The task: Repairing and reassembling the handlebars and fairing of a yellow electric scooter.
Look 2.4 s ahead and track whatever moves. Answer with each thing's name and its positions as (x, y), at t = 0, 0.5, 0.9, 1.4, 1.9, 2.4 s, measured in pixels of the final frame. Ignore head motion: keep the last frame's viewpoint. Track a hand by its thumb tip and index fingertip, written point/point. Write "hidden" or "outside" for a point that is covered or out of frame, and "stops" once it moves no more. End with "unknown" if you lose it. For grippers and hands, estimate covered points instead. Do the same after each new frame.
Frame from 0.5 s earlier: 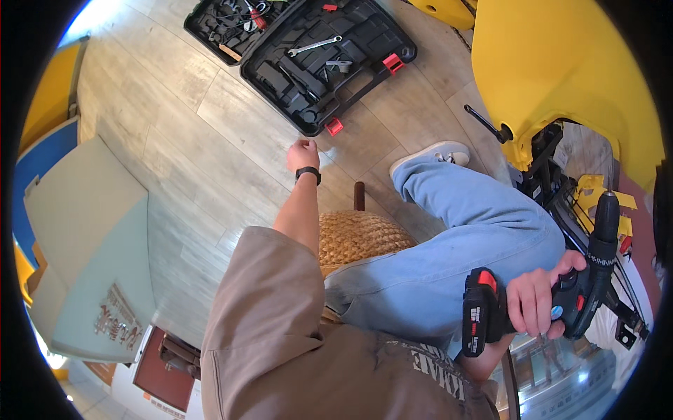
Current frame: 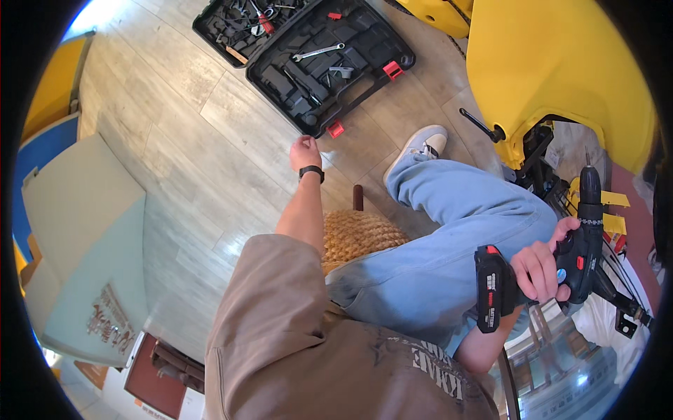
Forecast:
black and red cordless drill: (563, 265) (572, 306) (568, 319) (570, 326) (573, 324) (573, 321)
left hand: (313, 138)/(309, 139) (317, 123)/(313, 120) (317, 122)/(308, 118) (317, 124)/(311, 122) (301, 108)/(295, 102) (296, 95)/(279, 85)
right hand: (561, 299)/(575, 215) (559, 343)/(587, 277) (549, 356)/(579, 302) (549, 361)/(580, 299) (550, 360)/(580, 295) (546, 364)/(578, 296)

